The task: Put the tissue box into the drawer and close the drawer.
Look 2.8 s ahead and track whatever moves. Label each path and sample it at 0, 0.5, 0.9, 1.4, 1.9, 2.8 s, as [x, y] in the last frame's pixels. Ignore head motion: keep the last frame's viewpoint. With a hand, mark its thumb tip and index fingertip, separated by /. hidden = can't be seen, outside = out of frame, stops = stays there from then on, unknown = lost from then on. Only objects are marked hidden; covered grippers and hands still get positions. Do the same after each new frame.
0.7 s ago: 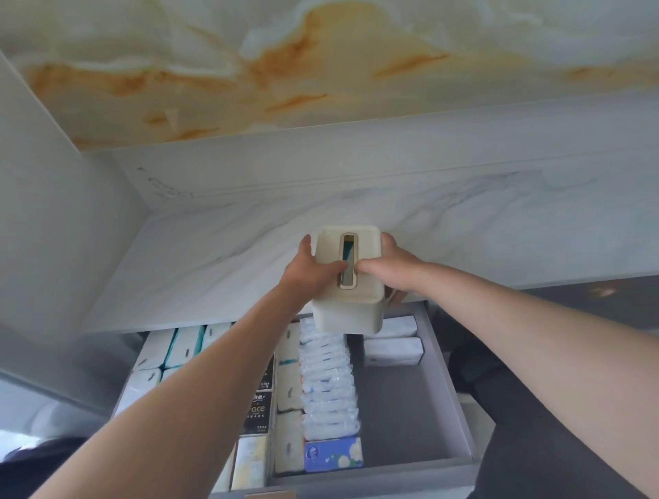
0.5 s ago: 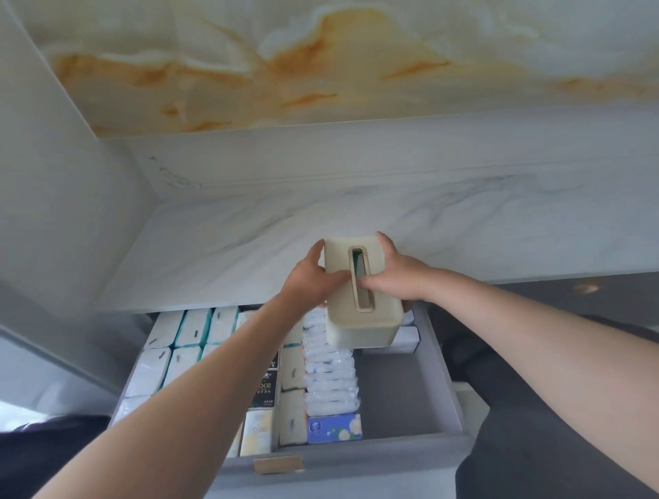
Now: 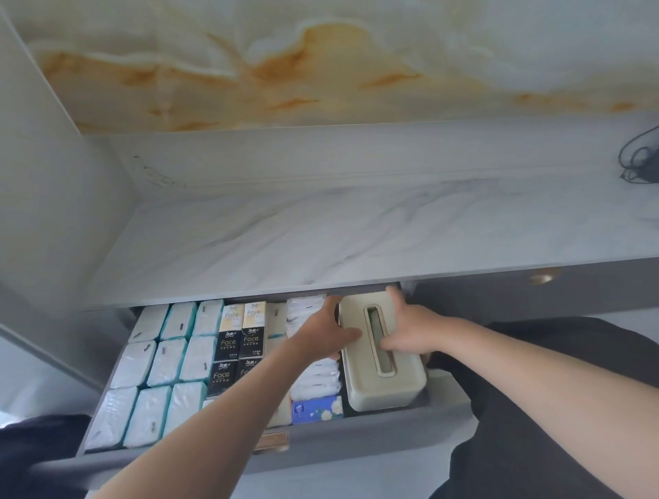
cream tissue box: [381, 350] [382, 361] [381, 372] [386, 374] [378, 362] [378, 362]
gray drawer with copper handle: [263, 379] [263, 379] [263, 379] [263, 379] [263, 379] [265, 325]
left hand: [359, 331]/[346, 302] [362, 350]/[345, 334] [356, 369]/[353, 328] [365, 364]/[365, 333] [321, 444]/[329, 384] [244, 316]/[238, 332]
right hand: [385, 346]/[388, 285] [381, 357]/[385, 309] [395, 356]/[380, 338] [383, 360]/[371, 340] [365, 440]/[349, 405] [349, 314]/[355, 322]

